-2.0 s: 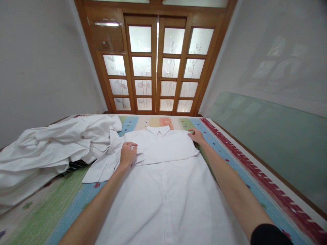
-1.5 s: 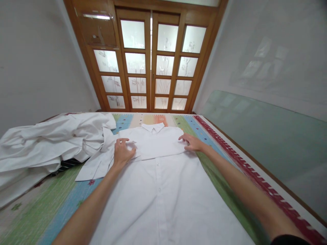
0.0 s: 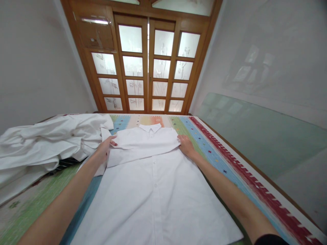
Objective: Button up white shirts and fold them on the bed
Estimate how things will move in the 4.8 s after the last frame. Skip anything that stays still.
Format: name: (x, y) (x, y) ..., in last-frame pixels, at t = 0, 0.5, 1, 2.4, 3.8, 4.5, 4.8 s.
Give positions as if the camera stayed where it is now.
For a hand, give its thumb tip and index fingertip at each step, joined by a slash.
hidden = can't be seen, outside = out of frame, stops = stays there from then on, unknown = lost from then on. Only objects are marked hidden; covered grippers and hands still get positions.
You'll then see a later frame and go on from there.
left hand: (116, 137)/(114, 145) (122, 147)/(121, 140) (122, 145)/(120, 140) (124, 141)/(123, 136) (124, 139)/(124, 135) (127, 131)/(126, 128) (126, 128)/(124, 126)
right hand: (182, 144)/(177, 139) (184, 144)/(180, 140) (180, 134)/(173, 130) (177, 133)/(180, 133) (183, 145)/(176, 135) (181, 141)/(179, 142) (187, 142)/(184, 138)

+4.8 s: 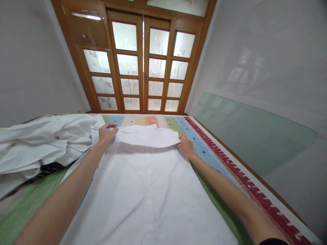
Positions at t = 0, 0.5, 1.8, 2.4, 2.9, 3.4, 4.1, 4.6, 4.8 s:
left hand: (118, 130)/(116, 127) (117, 143)/(118, 140) (181, 148)/(182, 149) (182, 149)/(184, 147) (190, 157)/(190, 148) (186, 155)/(186, 149) (190, 156)/(182, 145) (190, 155)/(184, 147) (186, 150)/(179, 150)
right hand: (181, 142)/(178, 139) (184, 147)/(178, 140) (179, 134)/(175, 133) (176, 130)/(175, 131) (176, 130)/(173, 131) (178, 131)/(177, 132) (176, 132)/(174, 132) (175, 130)/(172, 130) (174, 130)/(173, 130)

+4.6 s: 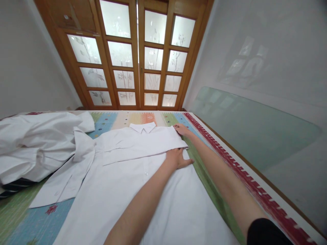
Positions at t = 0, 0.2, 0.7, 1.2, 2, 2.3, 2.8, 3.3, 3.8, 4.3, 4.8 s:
white button-up shirt: (146, 174) (146, 174) (145, 174) (147, 177) (147, 177) (146, 178) (146, 178) (147, 182) (147, 178) (148, 175) (148, 175)
left hand: (194, 159)/(186, 149) (189, 153)/(180, 152) (190, 157)/(185, 149) unknown
right hand: (175, 128)/(172, 129) (174, 128)/(173, 129) (173, 129)/(172, 129) (176, 153)/(172, 151) (181, 153)/(181, 152) (180, 152)/(177, 149) (178, 151)/(179, 151) unknown

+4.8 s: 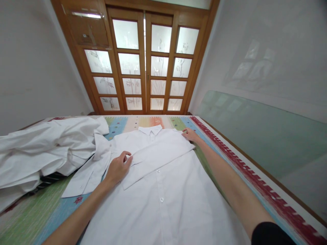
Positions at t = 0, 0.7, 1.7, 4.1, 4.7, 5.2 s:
left hand: (132, 157)/(131, 156) (134, 162)/(134, 156) (133, 160)/(132, 156) (126, 166)/(136, 151) (114, 230)/(133, 207) (112, 228)/(124, 202)
right hand: (183, 135)/(182, 133) (178, 132)/(172, 129) (176, 126)/(183, 130) (177, 132)/(176, 132) (173, 143)/(171, 141) (174, 147)/(175, 140)

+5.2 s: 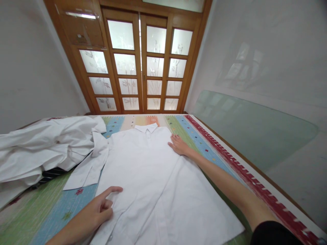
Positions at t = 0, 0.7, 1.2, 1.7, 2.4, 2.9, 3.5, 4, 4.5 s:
left hand: (111, 214)/(121, 193) (132, 180)/(131, 170) (133, 180)/(132, 173) (132, 179)/(130, 176) (129, 182)/(128, 177) (128, 182)/(128, 174) (128, 183)/(128, 175) (128, 182)/(128, 178) (126, 179)/(125, 174)
right hand: (169, 143)/(170, 137) (174, 140)/(175, 142) (176, 140)/(174, 137) (177, 141)/(178, 142) (176, 141)/(177, 142) (177, 141)/(177, 141) (173, 138)/(172, 138) (169, 131)/(165, 130) (169, 130)/(168, 131)

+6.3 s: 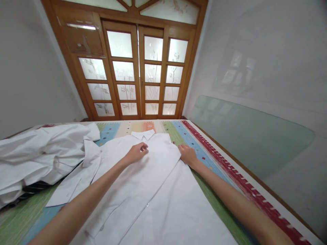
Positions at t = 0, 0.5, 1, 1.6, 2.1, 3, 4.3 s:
left hand: (147, 150)/(147, 149) (168, 137)/(168, 135) unknown
right hand: (179, 150)/(179, 151) (181, 152)/(179, 152) (181, 153)/(179, 154) (182, 157)/(181, 159) (184, 155)/(184, 155) (188, 154)/(187, 157) (183, 152)/(178, 149)

